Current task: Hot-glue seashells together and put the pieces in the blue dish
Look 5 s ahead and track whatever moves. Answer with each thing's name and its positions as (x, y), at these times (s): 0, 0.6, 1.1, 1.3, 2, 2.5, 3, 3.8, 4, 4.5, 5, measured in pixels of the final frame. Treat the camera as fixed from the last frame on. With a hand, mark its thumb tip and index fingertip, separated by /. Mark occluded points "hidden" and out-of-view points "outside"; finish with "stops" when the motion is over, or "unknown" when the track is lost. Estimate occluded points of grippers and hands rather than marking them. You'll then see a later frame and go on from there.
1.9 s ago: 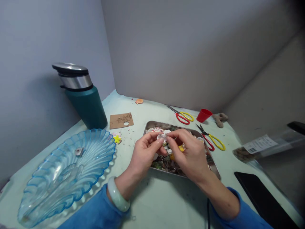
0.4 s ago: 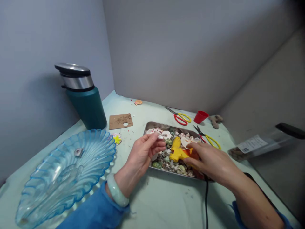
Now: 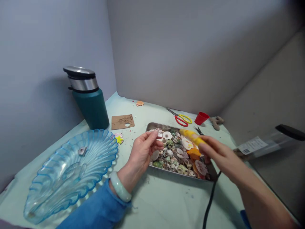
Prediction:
yellow hot glue gun: (196, 140) (197, 143) (192, 146) (192, 146) (193, 145) (194, 146) stops
right hand: (197, 144)/(193, 141) (193, 154)/(181, 150) (188, 158)/(177, 153) (187, 158)/(177, 153) (188, 158)/(178, 151) (188, 158)/(179, 151) (189, 158)/(179, 151) (190, 160)/(179, 152) stops

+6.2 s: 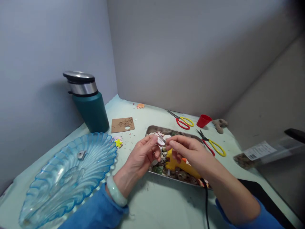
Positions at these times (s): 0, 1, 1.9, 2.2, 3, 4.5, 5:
small white seashell piece: (161, 141) (167, 146) (167, 147) (165, 142) stops
left hand: (158, 136)/(162, 142) (167, 144)/(166, 143) (169, 146)/(167, 142) (165, 141)/(164, 137) (170, 146)/(167, 142) (165, 145)/(169, 143) (167, 148)/(169, 139)
right hand: (170, 141)/(167, 146) (172, 145)/(172, 150) (174, 145)/(171, 148) (174, 144)/(172, 144) (175, 145)/(172, 148) (172, 147)/(170, 148) (174, 144)/(172, 147)

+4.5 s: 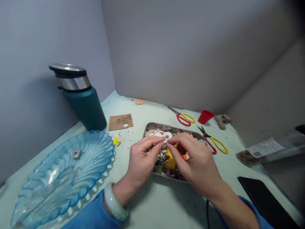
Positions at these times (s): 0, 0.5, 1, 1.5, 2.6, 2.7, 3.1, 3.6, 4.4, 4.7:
left hand: (164, 144)/(168, 141) (166, 147)/(168, 138) (162, 144)/(165, 142) (162, 146)/(165, 144) (162, 139)/(158, 138) (164, 141)/(160, 139) (167, 142)/(162, 141) (169, 143)/(167, 142) (165, 140)/(165, 139) (166, 142)/(168, 139)
right hand: (171, 146)/(169, 147) (173, 143)/(171, 146) (171, 145)/(168, 144) (171, 145)/(168, 144) (168, 144)/(165, 142) (168, 144)/(166, 145) (171, 143)/(167, 143) (172, 143)/(170, 147) (172, 140)/(170, 142) (172, 142)/(169, 143)

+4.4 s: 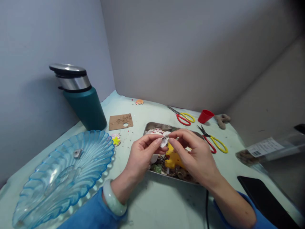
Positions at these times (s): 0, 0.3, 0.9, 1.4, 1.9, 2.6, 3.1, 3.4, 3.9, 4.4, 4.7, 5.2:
left hand: (164, 140)/(164, 138) (166, 141)/(168, 138) (166, 145)/(168, 141) (166, 146)/(169, 141) (166, 146)/(169, 141) (166, 143)/(166, 138) (166, 145)/(169, 142) (165, 144)/(168, 141) (164, 141)/(163, 140) (166, 142)/(166, 141) (171, 149)/(168, 140) (169, 146)/(169, 139)
right hand: (171, 140)/(169, 141) (171, 141)/(169, 142) (172, 143)/(168, 144) (171, 143)/(168, 145) (172, 143)/(170, 146) (169, 143)/(167, 146) (172, 143)/(168, 145) (171, 143)/(168, 145) (169, 142)/(168, 146) (169, 142)/(168, 146) (169, 142)/(170, 146) (168, 145)/(168, 151)

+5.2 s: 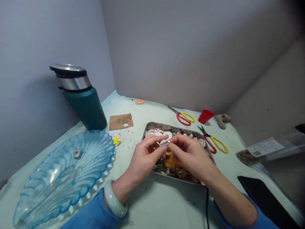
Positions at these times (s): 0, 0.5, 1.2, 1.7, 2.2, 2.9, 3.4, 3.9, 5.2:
left hand: (169, 146)/(169, 139) (166, 143)/(165, 141) (171, 146)/(166, 139) (168, 144)/(167, 142) (170, 144)/(168, 142) (170, 146)/(168, 142) (165, 143)/(164, 140) (164, 143)/(164, 139) (163, 142)/(163, 143)
right hand: (168, 145)/(169, 150) (171, 143)/(164, 143) (169, 141)/(171, 144) (168, 142)/(169, 145) (169, 141)/(169, 146) (168, 141)/(168, 147) (166, 142)/(166, 147) (167, 143)/(168, 144) (170, 143)/(166, 144)

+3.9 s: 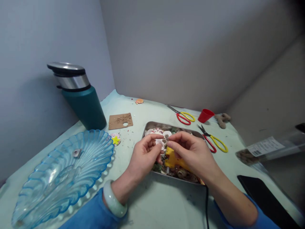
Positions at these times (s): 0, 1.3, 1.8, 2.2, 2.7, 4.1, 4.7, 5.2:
yellow hot glue gun: (177, 160) (177, 160) (177, 160) (177, 160) (177, 160) (189, 158) (180, 168) (189, 163)
small white seashell piece: (160, 143) (159, 144) (157, 143) (155, 141) (155, 142) (152, 138) stops
left hand: (164, 143)/(164, 139) (163, 142)/(163, 143) (160, 142)/(163, 139) (167, 142)/(163, 143) (162, 142)/(159, 142) (158, 137)/(154, 138) stops
right hand: (167, 142)/(168, 144) (169, 142)/(166, 144) (169, 141)/(166, 143) (166, 144)/(165, 150) (172, 150)/(171, 148) (181, 164)/(176, 157) (177, 172)/(170, 162) (179, 169)/(175, 168)

